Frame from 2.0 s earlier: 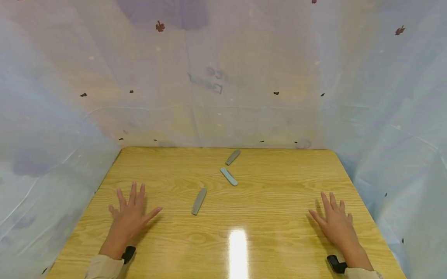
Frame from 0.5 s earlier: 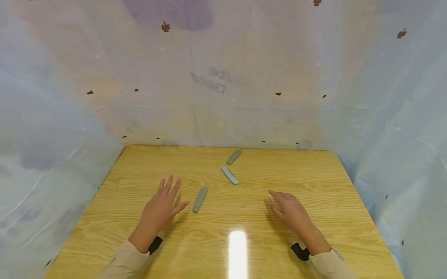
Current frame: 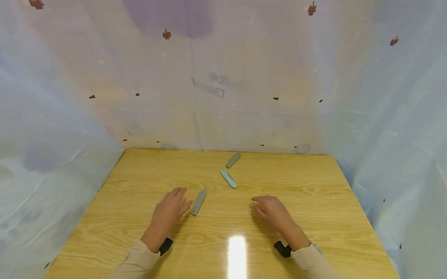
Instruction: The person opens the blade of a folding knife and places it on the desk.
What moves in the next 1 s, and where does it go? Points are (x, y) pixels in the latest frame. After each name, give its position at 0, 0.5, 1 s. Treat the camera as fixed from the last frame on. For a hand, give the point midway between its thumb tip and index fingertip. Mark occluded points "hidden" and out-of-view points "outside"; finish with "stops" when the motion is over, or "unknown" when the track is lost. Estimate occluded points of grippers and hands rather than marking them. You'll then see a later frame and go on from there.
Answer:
left hand: (186, 197) (194, 203) (197, 205)
right hand: (249, 204) (227, 205) (210, 199)

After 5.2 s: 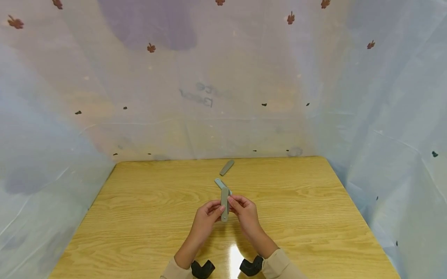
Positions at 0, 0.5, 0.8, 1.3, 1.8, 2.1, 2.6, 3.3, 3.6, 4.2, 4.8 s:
gray-green folding knife: (224, 205) (225, 204) (224, 204) (221, 204) (219, 204) (218, 204) (217, 204) stops
left hand: (221, 205) (220, 205) (220, 204) (217, 203) (215, 202) (213, 201) (211, 201) (209, 201) (208, 201) (204, 201) (204, 202)
right hand: (226, 198) (226, 199) (227, 199) (229, 199) (231, 200) (232, 200) (233, 201) stops

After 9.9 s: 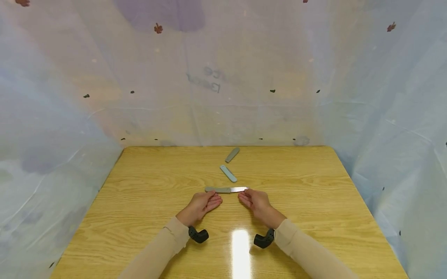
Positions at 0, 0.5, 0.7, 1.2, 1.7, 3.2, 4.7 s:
left hand: (213, 194) (209, 179) (209, 173) (214, 170) (221, 174) (226, 171) (225, 173)
right hand: (242, 191) (246, 186) (248, 179) (244, 173) (236, 170) (230, 171) (228, 170)

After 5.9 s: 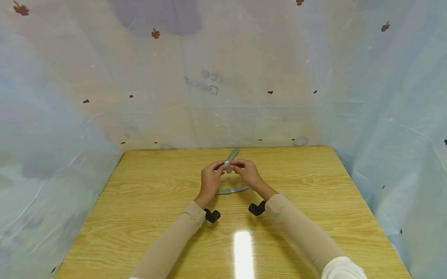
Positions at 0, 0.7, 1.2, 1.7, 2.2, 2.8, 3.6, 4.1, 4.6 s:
light blue folding knife: (228, 167) (230, 169) (232, 172) (233, 188) (231, 198) (232, 200) (229, 199) (229, 197) (227, 201)
left hand: (224, 164) (225, 160) (225, 160) (227, 174) (227, 185) (226, 188) (223, 186) stops
right hand: (227, 165) (228, 164) (230, 165) (231, 180) (231, 190) (231, 194) (228, 195) stops

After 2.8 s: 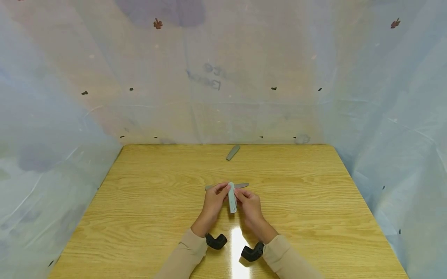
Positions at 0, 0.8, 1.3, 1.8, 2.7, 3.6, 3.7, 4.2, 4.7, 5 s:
left hand: (227, 185) (224, 183) (223, 181) (223, 184) (222, 184) (218, 182) stops

